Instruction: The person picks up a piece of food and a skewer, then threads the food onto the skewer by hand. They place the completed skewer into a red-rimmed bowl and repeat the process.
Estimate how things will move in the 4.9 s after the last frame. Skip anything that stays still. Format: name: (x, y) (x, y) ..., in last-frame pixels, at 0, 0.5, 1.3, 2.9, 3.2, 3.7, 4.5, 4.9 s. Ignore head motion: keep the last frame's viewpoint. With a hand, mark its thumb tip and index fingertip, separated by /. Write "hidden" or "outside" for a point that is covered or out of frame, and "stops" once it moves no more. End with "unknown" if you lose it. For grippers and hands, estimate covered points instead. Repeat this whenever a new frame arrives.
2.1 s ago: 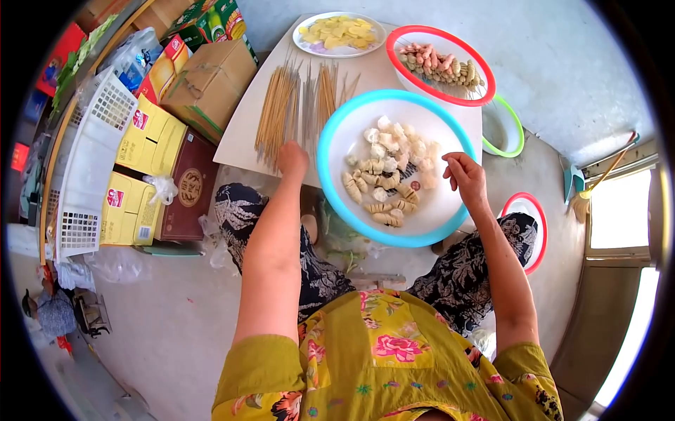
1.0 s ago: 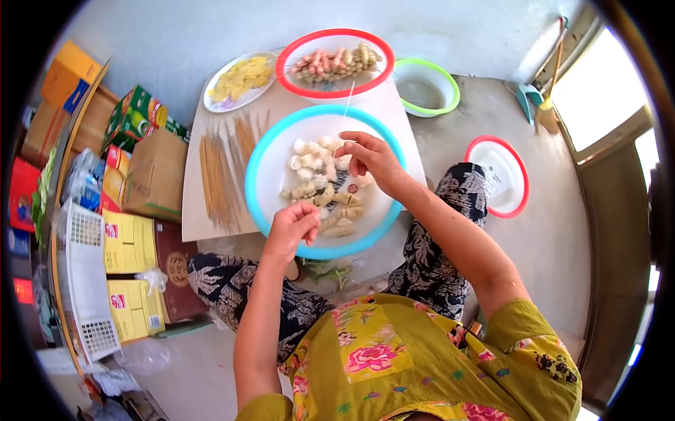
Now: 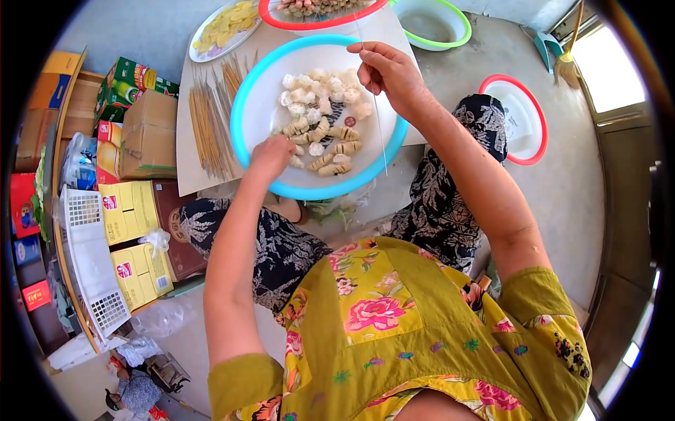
thin metal skewer: (374, 95) (376, 97) (298, 126) (310, 129) (311, 128) (313, 126) stops
spiral-cut beige gluten roll: (287, 148) (288, 151) (253, 91) (266, 87) (268, 87) (277, 88) (288, 89) (287, 89)
left hand: (285, 152)/(291, 151) (288, 164)/(290, 157) (229, 82)/(248, 75) (239, 80)/(257, 75) (241, 81)/(259, 74) (251, 81)/(269, 77) (261, 83)/(280, 77) (254, 85)/(274, 76)
right hand: (365, 54)/(350, 53) (365, 57)/(349, 57) (300, 121)/(293, 126) (301, 122)/(292, 127) (302, 121)/(295, 127) (306, 119)/(298, 124) (308, 113)/(301, 120) (306, 113)/(300, 121)

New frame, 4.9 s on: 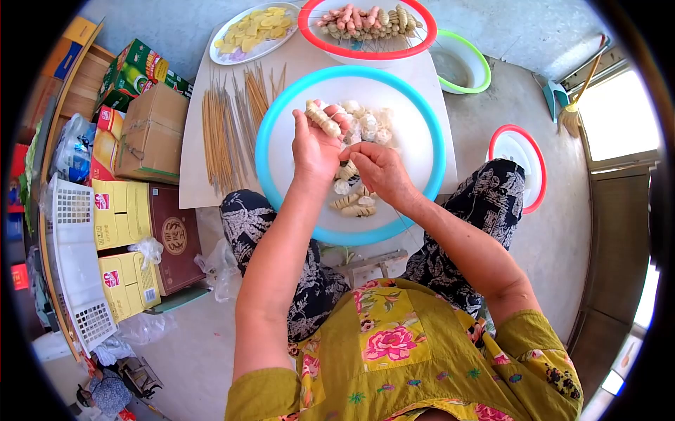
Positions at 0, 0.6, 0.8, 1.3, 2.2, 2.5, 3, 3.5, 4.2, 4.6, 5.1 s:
spiral-cut beige gluten roll: (324, 119) (307, 121) (312, 123) (321, 125) (323, 127) (327, 128) (309, 122) (321, 112) (321, 123) (315, 131) (317, 127)
left hand: (298, 110)/(321, 106) (285, 111)/(304, 107) (289, 111)/(306, 108) (300, 112)/(315, 109) (300, 112)/(316, 107) (304, 112)/(320, 109) (282, 107)/(303, 97) (327, 119)/(331, 109) (308, 113)/(324, 107) (287, 112)/(300, 107) (298, 113)/(309, 108)
right hand: (355, 156)/(345, 162) (354, 171)/(346, 173) (355, 169)/(346, 172) (355, 165)/(344, 167) (354, 165)/(345, 168) (354, 162)/(346, 167) (351, 168)/(346, 175) unknown

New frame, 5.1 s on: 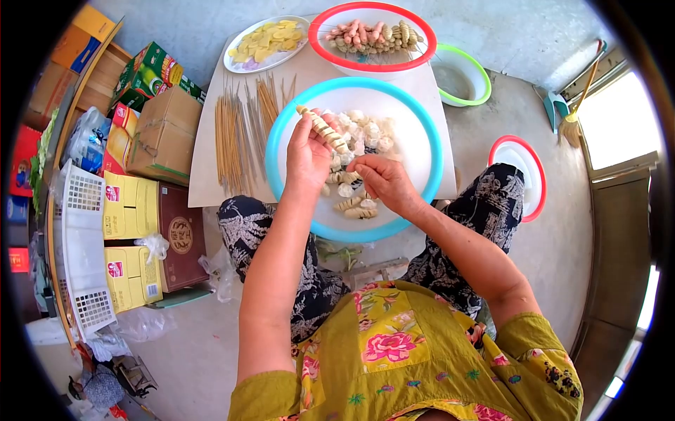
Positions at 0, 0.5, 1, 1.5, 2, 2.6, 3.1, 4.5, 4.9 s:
left hand: (307, 116)/(317, 113) (321, 121)/(329, 114) (325, 123)/(335, 115) (324, 126)/(338, 121) (318, 125)/(333, 120) (328, 128)/(342, 127) (328, 132)/(338, 124) (317, 111)/(324, 105) (326, 120)/(330, 108)
right hand: (358, 168)/(351, 174) (363, 166)/(355, 171) (365, 164)/(356, 169) (364, 165)/(357, 168) (361, 165)/(353, 167) (364, 164)/(359, 165) (355, 162)/(354, 163) stops

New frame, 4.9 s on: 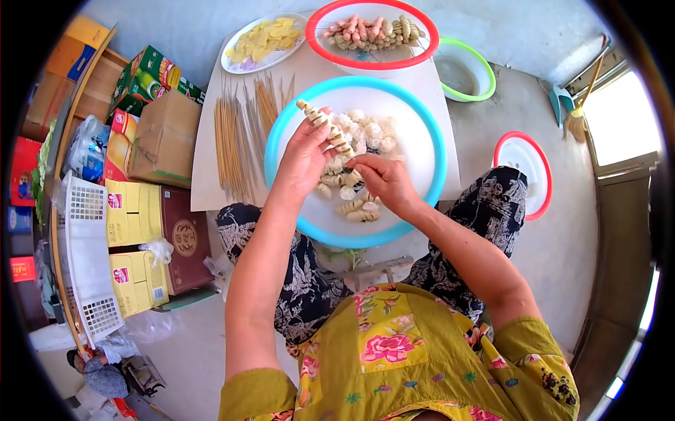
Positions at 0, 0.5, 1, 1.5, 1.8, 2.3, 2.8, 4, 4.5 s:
thin metal skewer: (358, 166) (357, 163) (354, 166) (355, 161) (354, 161) (357, 157) (425, 55) (419, 50) hidden
spiral-cut beige gluten roll: (326, 128) (327, 129) (323, 132) (320, 118) (318, 115) (330, 109) (405, 20) (408, 28) (405, 29)
left hand: (324, 126)/(328, 112) (309, 120)/(320, 112) (296, 119)/(307, 115) (334, 133)/(330, 117) (337, 136)/(330, 116) (339, 136)/(337, 122) (333, 138)/(338, 130) (347, 172)/(348, 153) (251, 149)/(250, 145)
right hand: (359, 170)/(352, 168) (358, 167)/(352, 164) (356, 171)/(350, 168) (360, 168)/(353, 167) (360, 169)/(353, 166) (368, 176)/(363, 175) (434, 70)/(428, 72) (432, 68)/(428, 55) (389, 149)/(382, 138)

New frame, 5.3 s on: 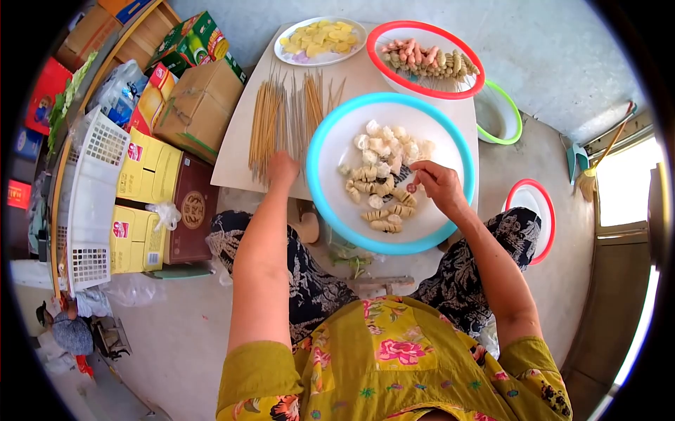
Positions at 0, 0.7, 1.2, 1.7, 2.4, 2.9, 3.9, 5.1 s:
thin metal skewer: hidden (287, 125) (287, 125) (287, 121) (306, 118) (444, 161) (447, 171) (441, 164)
left hand: (293, 162)/(288, 163) (297, 161)/(290, 163) (292, 160)/(288, 161) (290, 160)/(288, 160) (315, 151)/(316, 154) (402, 199)/(401, 199) (361, 189)/(364, 182) (377, 186)/(374, 175)
right hand: (420, 173)/(412, 169) (418, 177)/(411, 175) (416, 183)/(410, 176) (413, 183)/(408, 178) (415, 179)/(407, 177) (450, 152)/(439, 150) (453, 153)/(440, 148) (447, 157)/(435, 154)

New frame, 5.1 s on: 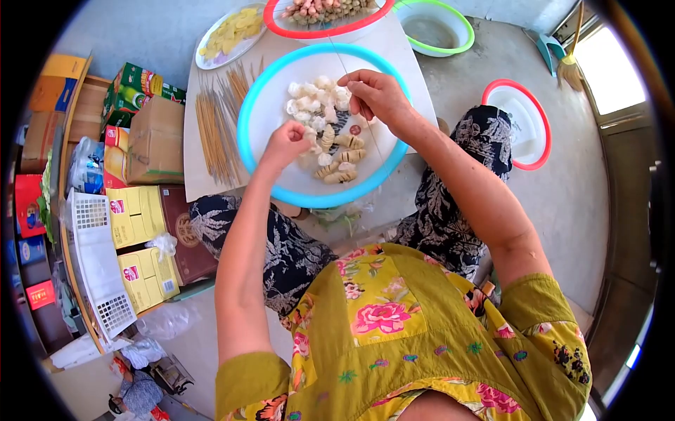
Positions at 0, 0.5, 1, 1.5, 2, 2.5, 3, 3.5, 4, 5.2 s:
thin metal skewer: (355, 95) (344, 113) (302, 143) (301, 140) (303, 139) (304, 139) (306, 139) (307, 137) (311, 134) (312, 127)
spiral-cut beige gluten roll: (308, 138) (263, 108) (247, 108) (253, 104) (257, 104) (258, 105) (262, 105) (268, 106) (277, 104) (283, 105)
left hand: (311, 143)/(306, 134) (240, 92)/(262, 85) (220, 100)/(236, 93) (226, 95)/(243, 89) (228, 96)/(247, 88) (228, 96)/(248, 88) (234, 96)/(254, 88) (241, 96)/(261, 90) (250, 93)/(270, 89) (257, 93)/(275, 83)
right hand: (353, 85)/(340, 88) (335, 105)/(326, 109) (308, 145)/(300, 148) (305, 142)/(297, 146) (306, 140)/(298, 144) (306, 140)/(299, 145) (309, 139)/(302, 143) (310, 137)/(303, 141) (310, 130)/(303, 135) (308, 125)/(298, 128)

